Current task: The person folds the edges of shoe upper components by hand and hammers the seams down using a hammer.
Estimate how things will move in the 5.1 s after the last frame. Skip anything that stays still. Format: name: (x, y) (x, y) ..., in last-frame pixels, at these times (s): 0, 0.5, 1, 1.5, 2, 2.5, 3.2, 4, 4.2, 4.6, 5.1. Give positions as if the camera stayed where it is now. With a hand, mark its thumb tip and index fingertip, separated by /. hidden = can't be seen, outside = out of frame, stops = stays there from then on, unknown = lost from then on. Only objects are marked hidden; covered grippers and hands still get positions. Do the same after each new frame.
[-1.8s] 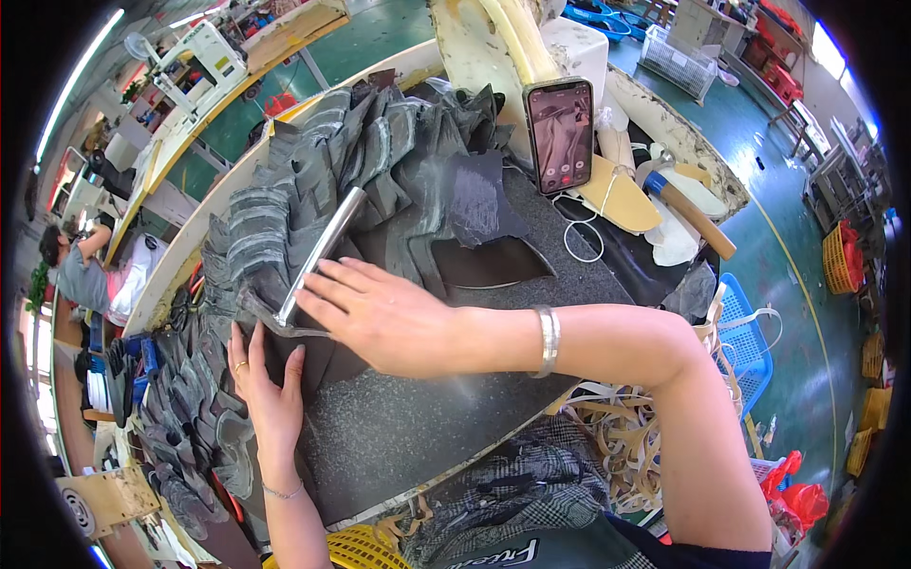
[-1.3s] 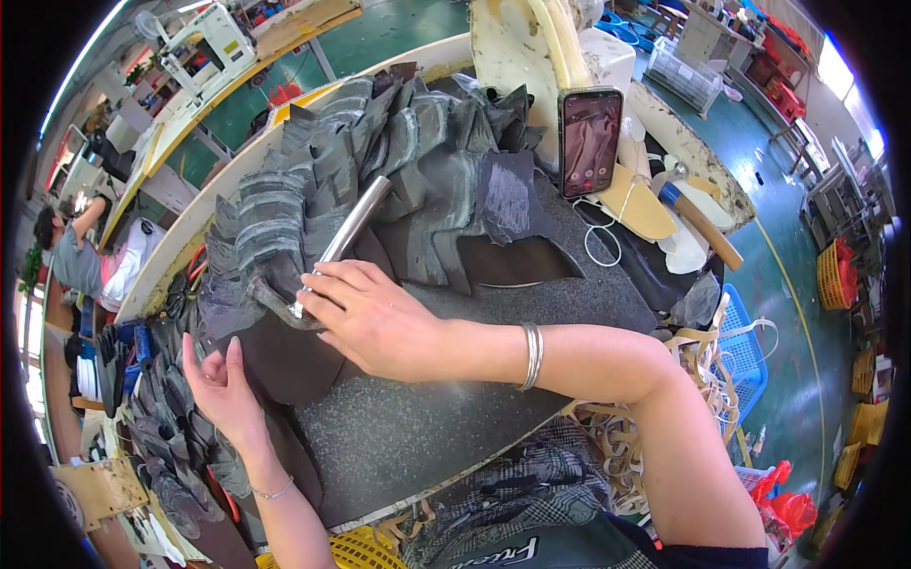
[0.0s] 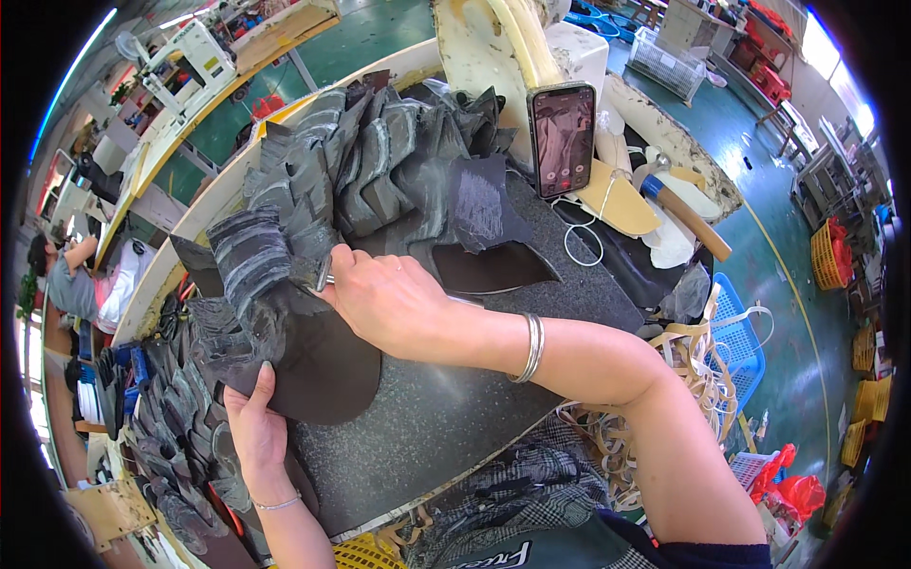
steel-handled hammer: (326, 277) (327, 276) (337, 257) (353, 268) (349, 267) (350, 270) (338, 297) (363, 287) (385, 283) (392, 280) (408, 297)
brown leather shoe upper: (307, 360) (301, 361) (313, 356) (310, 347) (320, 350) (322, 353) (305, 367) (341, 357) (360, 366) (352, 373) (333, 366)
stack of brown leather uppers: (270, 310) (272, 307) (281, 307) (269, 290) (268, 296) (266, 298) (259, 305) (275, 309) (279, 288) (279, 280) (279, 280)
left hand: (262, 366)/(255, 348) (261, 376)/(258, 355) (266, 303)/(247, 264) (256, 268)/(219, 256) (252, 270)/(247, 266) (253, 264)/(249, 257) (246, 253)/(243, 260) (247, 286)/(259, 288) (281, 330)/(278, 302) (286, 331)/(288, 308) (258, 325)/(259, 315)
right hand: (324, 293)/(352, 274) (325, 293)/(352, 274) (327, 270)/(359, 273) (338, 307)/(368, 261) (339, 308)/(364, 256) (335, 309)/(363, 266) (333, 336)/(349, 289) (333, 302)/(354, 261) (330, 267)/(348, 260) (346, 300)/(357, 261) (348, 314)/(376, 268)

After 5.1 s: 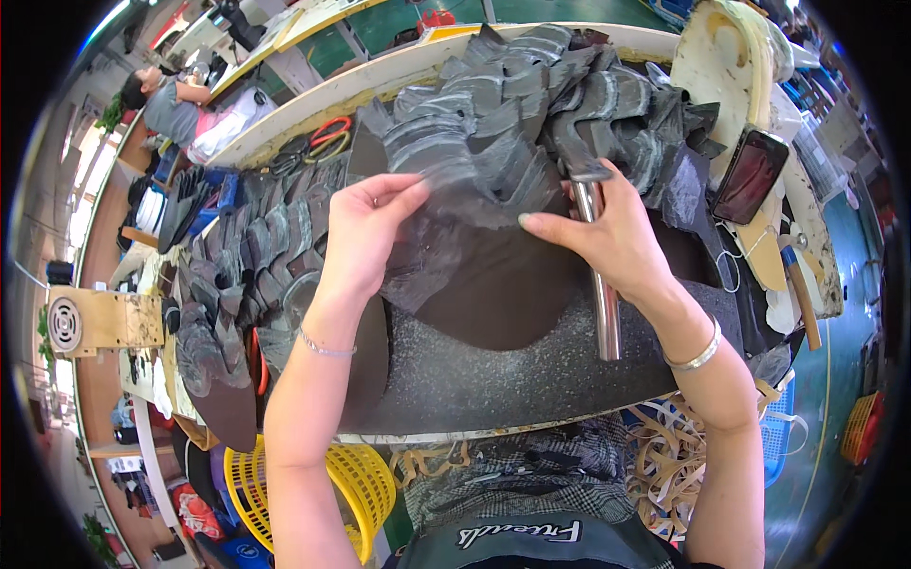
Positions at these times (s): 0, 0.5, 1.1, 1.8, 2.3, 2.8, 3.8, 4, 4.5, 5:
steel-handled hammer: (595, 235) (640, 210) (645, 231) (636, 262) (665, 287) (706, 348) (717, 369) (714, 375) (663, 438) (625, 432)
brown leather shoe upper: (491, 263) (546, 252) (541, 288) (541, 292) (570, 326) (599, 384) (610, 399) (598, 410) (567, 404) (566, 407)
stack of brown leather uppers: (441, 164) (441, 164) (441, 164) (438, 187) (457, 198) (477, 234) (461, 203) stops
left hand: (423, 190)/(424, 183) (459, 251)/(470, 191) (466, 226)/(463, 216) (434, 203)/(436, 209) (437, 200)/(434, 212) (450, 205)/(446, 213) (469, 155)/(431, 102) (569, 398)/(566, 294) (544, 376)/(541, 332) (543, 361)/(551, 344)
right hand: (534, 222)/(572, 195) (600, 194)/(618, 206) (600, 221)/(630, 229) (588, 239)/(606, 232) (620, 286)/(635, 261) (651, 368)/(682, 334) (663, 386)/(693, 381) (661, 390)/(691, 394) (643, 456)/(660, 424) (625, 455)/(635, 424)

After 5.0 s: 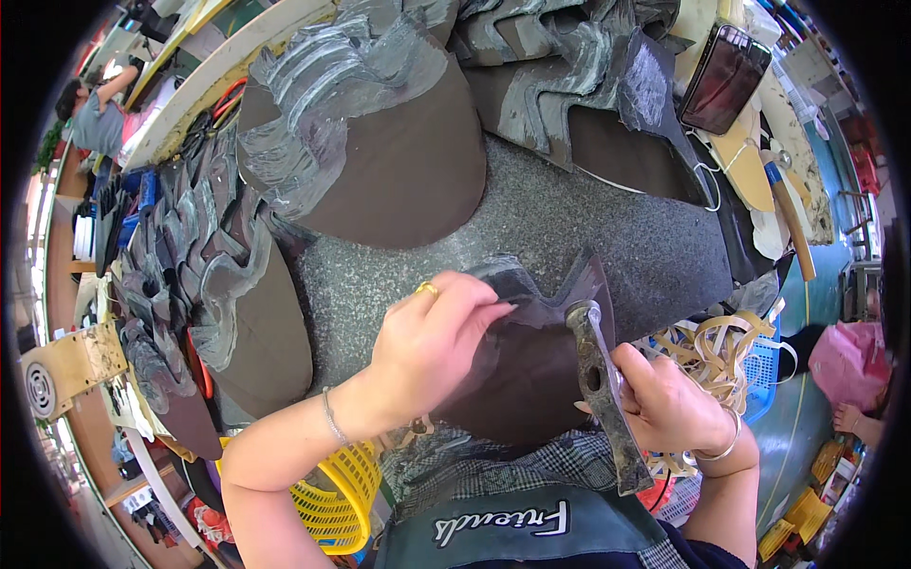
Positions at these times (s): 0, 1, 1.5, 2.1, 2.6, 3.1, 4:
steel-handled hammer: (601, 387) (586, 387) (604, 385) (634, 369) (604, 375) (611, 371) (605, 391)
brown leather shoe upper: (524, 363) (521, 361) (509, 358) (509, 357) (513, 365) (513, 368) (526, 383)
left hand: (488, 312)/(491, 291) (489, 297)/(501, 262) (435, 252)/(424, 197) (480, 336)/(465, 290) (495, 341)/(474, 272) (501, 299)/(499, 278) (519, 321)/(520, 304)
right hand: (604, 413)/(611, 377) (591, 416)/(605, 376) (598, 411)/(616, 379) (603, 400)/(623, 354) (613, 396)/(613, 364) (622, 388)/(622, 349) (633, 399)/(631, 371)

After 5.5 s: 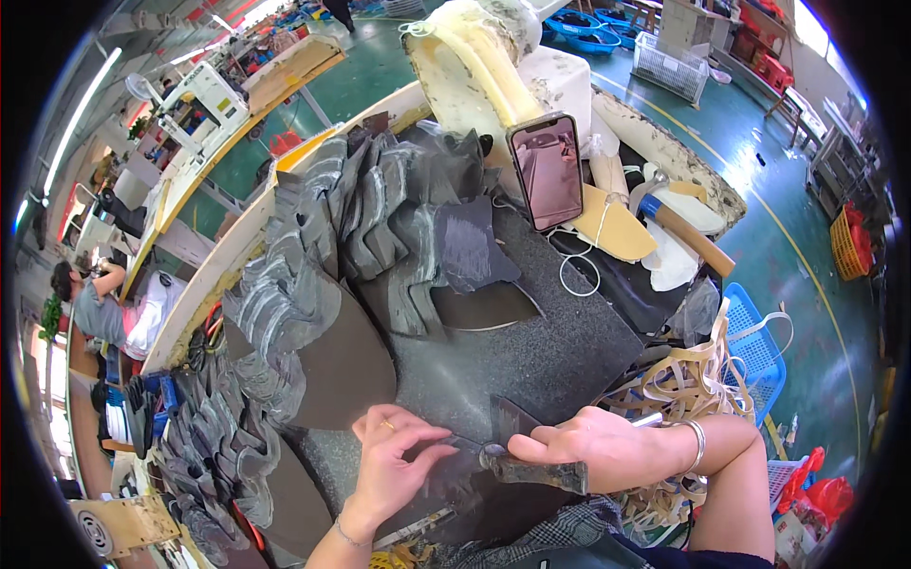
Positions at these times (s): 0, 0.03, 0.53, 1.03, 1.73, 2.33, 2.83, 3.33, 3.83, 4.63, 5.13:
steel-handled hammer: (530, 469) (530, 470) (532, 470) (536, 470) (544, 470) (518, 442) (522, 431) (509, 444) (501, 440) (489, 464) (517, 421)
left hand: (448, 453)/(444, 435) (448, 454)/(444, 436) (449, 454)/(445, 435) (452, 454)/(447, 436) (447, 457)/(445, 441) (446, 462)/(447, 450) (449, 466)/(440, 441) (446, 468)/(443, 454) (441, 474)/(437, 454) (436, 486)/(434, 465) (432, 464)/(433, 450)
right hand: (559, 470)/(516, 450) (560, 470)/(516, 449) (563, 472)/(512, 447) (559, 476)/(517, 447) (556, 486)/(533, 457) (526, 460)/(511, 429) (527, 454)/(502, 423) (521, 461)/(494, 429) (521, 448)/(483, 422) (503, 467)/(469, 431) (524, 444)/(492, 413)

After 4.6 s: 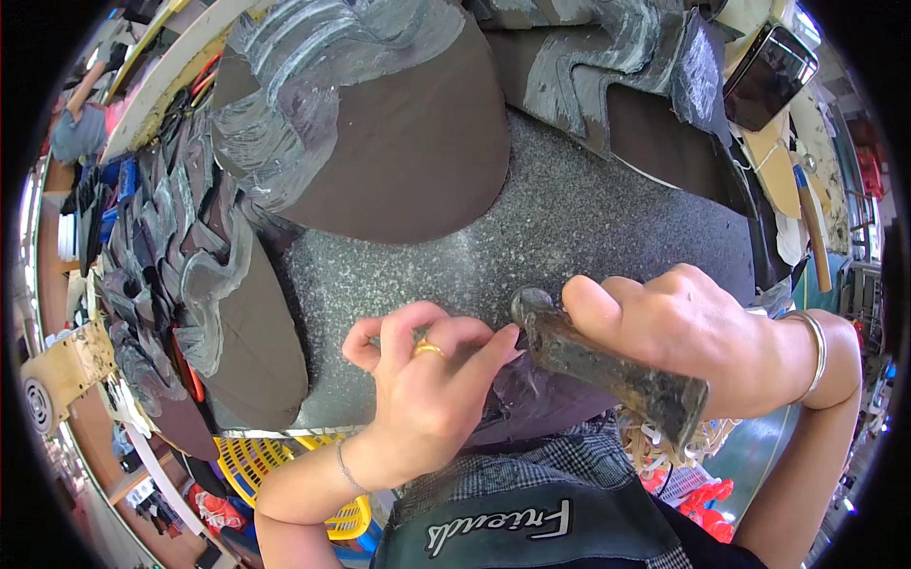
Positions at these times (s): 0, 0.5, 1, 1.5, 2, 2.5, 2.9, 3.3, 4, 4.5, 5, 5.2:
steel-handled hammer: (604, 364) (671, 321) (617, 357) (613, 352) (614, 352) (596, 357) (604, 352) (600, 356) (604, 353) stops
brown leather shoe upper: (538, 398) (560, 369) (544, 384) (539, 384) (546, 390) (533, 391) (523, 383) (519, 386) (523, 383) (532, 387) stops
left hand: (484, 363)/(504, 335) (495, 331)/(516, 313) (512, 328)/(515, 297) (508, 325)/(515, 298) (507, 345)/(510, 304) (492, 333)/(494, 336) (478, 326)/(474, 304) (485, 329)/(485, 308) (482, 310)/(469, 284) (496, 308)/(499, 281) (509, 316)/(518, 291) (506, 313)/(515, 290)
right hand: (613, 373)/(599, 308) (656, 354)/(653, 297) (643, 366)/(629, 294) (635, 365)/(630, 289) (636, 366)/(626, 295) (616, 361)/(622, 309) (615, 358)/(628, 316) (616, 362)/(628, 322) (625, 366)/(630, 322) (627, 366)/(628, 316) (628, 364)/(634, 318) (627, 364)/(634, 320)

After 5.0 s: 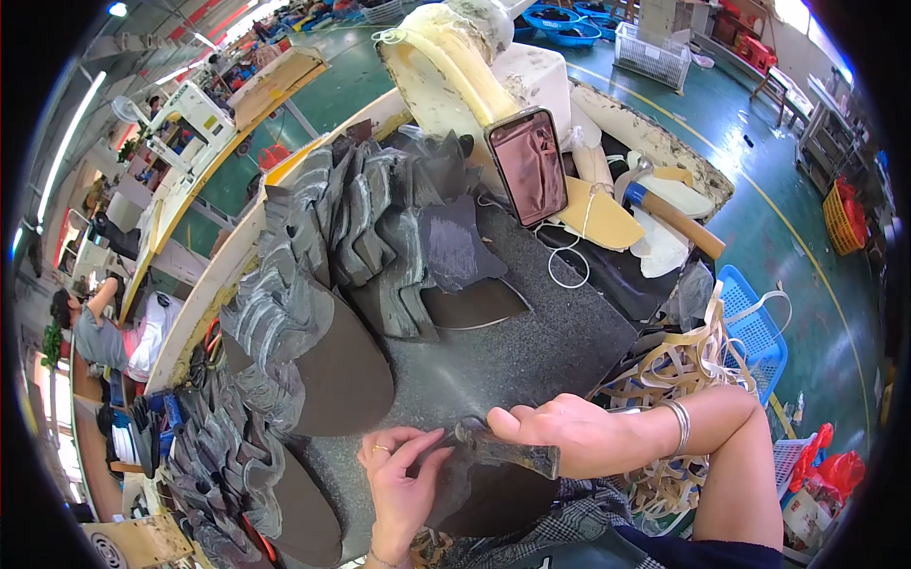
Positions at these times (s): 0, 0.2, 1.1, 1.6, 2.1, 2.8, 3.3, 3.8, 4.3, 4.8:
right hand: (535, 450)/(502, 423) (535, 450)/(504, 424) (534, 454)/(501, 422) (532, 455)/(507, 429) (533, 446)/(501, 422) (537, 445)/(496, 417) stops

